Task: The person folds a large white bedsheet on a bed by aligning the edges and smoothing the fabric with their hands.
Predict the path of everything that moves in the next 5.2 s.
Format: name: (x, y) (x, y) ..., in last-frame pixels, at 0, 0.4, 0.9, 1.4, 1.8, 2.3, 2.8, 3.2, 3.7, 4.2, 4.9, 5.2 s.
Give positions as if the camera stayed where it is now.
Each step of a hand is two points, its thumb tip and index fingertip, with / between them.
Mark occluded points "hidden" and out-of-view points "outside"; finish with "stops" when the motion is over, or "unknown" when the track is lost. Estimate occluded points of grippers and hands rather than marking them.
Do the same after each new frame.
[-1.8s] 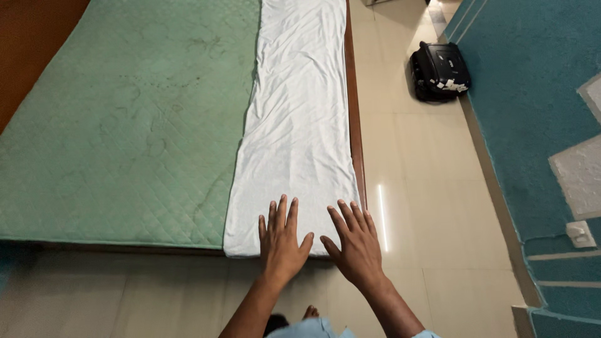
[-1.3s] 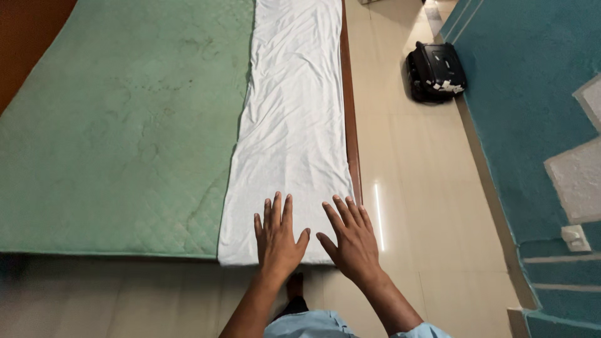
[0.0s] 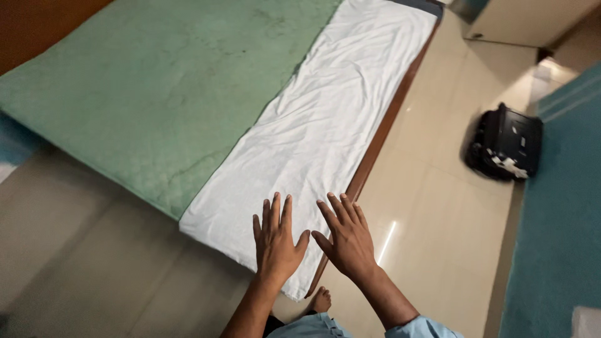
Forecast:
left hand: (307, 233)/(287, 197) (313, 239)/(291, 202) (313, 241)/(291, 205) (311, 247)/(290, 209) (328, 237)/(305, 203) (366, 219)/(340, 192) (377, 202)/(351, 178) (371, 184)/(343, 162) (373, 150)/(346, 132) (384, 117)/(359, 105) (373, 114)/(349, 109) (368, 119)/(346, 113)
right hand: (313, 233)/(320, 201) (316, 235)/(320, 202) (317, 237)/(320, 205) (326, 240)/(331, 208) (343, 231)/(345, 200) (379, 210)/(376, 180) (386, 197)/(382, 170) (376, 179)/(369, 154) (376, 145)/(367, 124) (387, 108)/(373, 92) (372, 109)/(356, 97) (369, 113)/(354, 102)

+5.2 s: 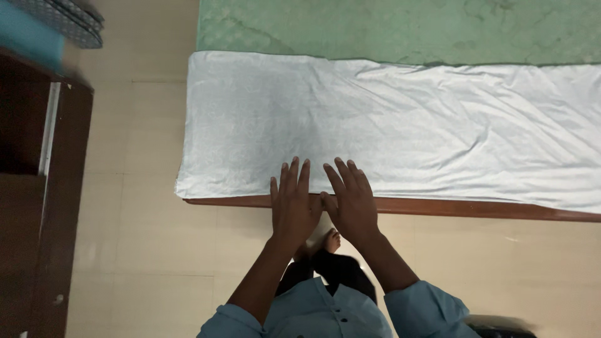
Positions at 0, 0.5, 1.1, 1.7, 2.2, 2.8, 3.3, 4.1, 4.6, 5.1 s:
white patterned bedsheet: (408, 133) (408, 133) (408, 133) (353, 136) (357, 135) (355, 133) (354, 135) (356, 142) (353, 145) (350, 145)
left hand: (319, 196)/(306, 162) (327, 180)/(315, 149) (327, 160)/(319, 142) (332, 161)/(327, 144) (334, 165)/(329, 146) (322, 177)/(315, 159) (334, 165)/(332, 148) (323, 139)/(312, 122) (344, 131)/(337, 114) (339, 130)/(335, 114)
right hand: (323, 194)/(328, 164) (330, 177)/(334, 150) (329, 159)/(328, 139) (338, 159)/(340, 143) (383, 159)/(394, 146) (360, 166)/(363, 150) (351, 159)/(354, 143) (390, 145)/(401, 135) (379, 147)/(383, 134) (363, 128)/(369, 111)

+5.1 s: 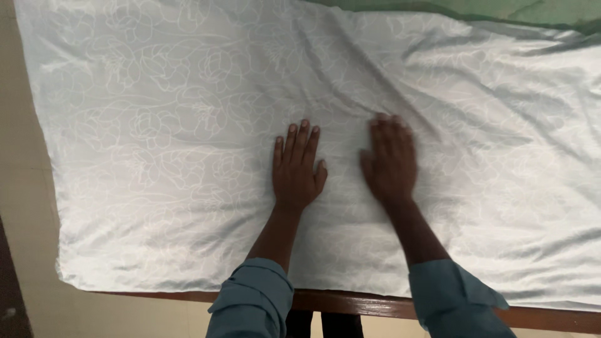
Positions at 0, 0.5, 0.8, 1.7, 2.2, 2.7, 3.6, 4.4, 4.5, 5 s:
white patterned bedsheet: (343, 155) (355, 155) (356, 154) (359, 155) (358, 166) (355, 164) (339, 161) (333, 160) (337, 157) (355, 160)
left hand: (321, 158)/(314, 128) (322, 158)/(319, 127) (321, 157)/(317, 127) (328, 139)/(325, 109) (352, 75)/(348, 37) (354, 75)/(345, 38) (323, 82)/(316, 48) (325, 105)/(315, 72) (321, 108)/(306, 73) (337, 152)/(323, 117)
right hand: (363, 150)/(375, 120) (345, 124)/(350, 95) (355, 118)/(362, 88) (429, 63)/(441, 31) (463, 50)/(461, 44) (390, 62)/(399, 35) (331, 88)/(331, 55) (331, 105)/(338, 73) (348, 103)/(363, 68) (361, 147)/(380, 119)

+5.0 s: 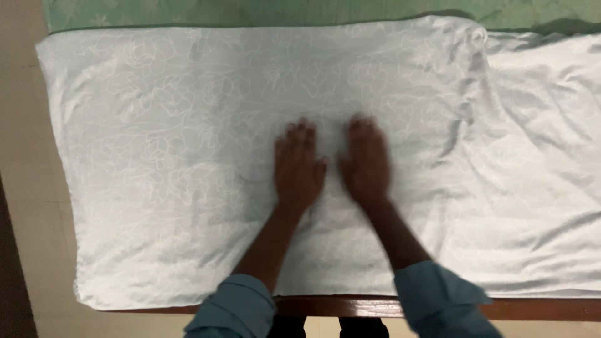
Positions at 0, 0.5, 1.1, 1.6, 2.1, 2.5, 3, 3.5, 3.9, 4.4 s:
white patterned bedsheet: (338, 164) (348, 155) (355, 162) (375, 165) (399, 167) (404, 172) (430, 176) (442, 178) (453, 176) (458, 174)
left hand: (321, 158)/(304, 127) (310, 173)/(291, 145) (338, 210)/(331, 180) (374, 230)/(370, 198) (392, 233)/(400, 205) (403, 252)/(414, 226) (398, 263)/(412, 237) (439, 266)/(448, 245) (444, 274)/(441, 249) (421, 266)/(437, 246)
right hand: (342, 151)/(356, 123) (401, 157)/(421, 133) (361, 197)/(368, 172) (408, 210)/(421, 189) (454, 223)/(473, 206) (416, 232)/(429, 214) (462, 253)/(480, 233) (455, 253)/(472, 238) (447, 258)/(462, 240) (467, 241)/(469, 217)

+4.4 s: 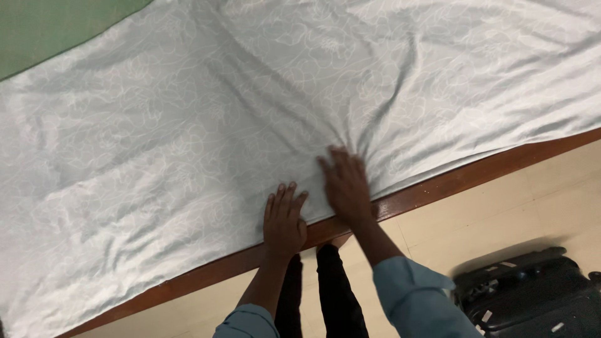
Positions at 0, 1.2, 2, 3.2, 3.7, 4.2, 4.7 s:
white patterned bedsheet: (296, 122) (323, 116) (320, 118) (307, 113) (291, 117) (276, 107) (280, 93)
left hand: (295, 216)/(303, 192) (295, 217)/(302, 192) (293, 217)/(300, 192) (307, 192)/(313, 182) (309, 149)/(297, 119) (297, 108)/(277, 74) (289, 73)/(265, 46)
right hand: (328, 179)/(321, 157) (378, 182)/(371, 171) (366, 194)/(364, 190) (359, 165)/(360, 160) (343, 136)/(347, 109) (315, 102)/(315, 69) (339, 59)/(355, 19)

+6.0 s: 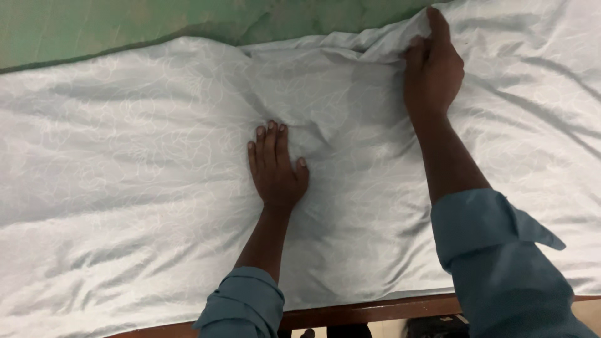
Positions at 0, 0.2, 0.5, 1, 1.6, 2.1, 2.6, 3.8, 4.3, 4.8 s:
white patterned bedsheet: (310, 174) (309, 174) (305, 164) (301, 168) (303, 167) (300, 198) (312, 197) (331, 189) (344, 189) (355, 185)
left hand: (297, 154)/(281, 127) (297, 155)/(281, 127) (298, 155)/(282, 126) (296, 156)/(280, 127) (298, 156)/(281, 130) (299, 171)/(280, 144) (337, 219)/(327, 188) (372, 252)/(377, 223) (396, 266)/(404, 241) (408, 264)/(409, 263)
right hand: (421, 43)/(431, 15) (442, 21)/(440, 13) (466, 13)/(464, 2) (315, 90)/(322, 49) (300, 127)/(305, 86) (343, 154)/(359, 121) (390, 173)/(414, 147) (388, 232)/(394, 209) (443, 239)/(460, 222) (468, 245)/(476, 236)

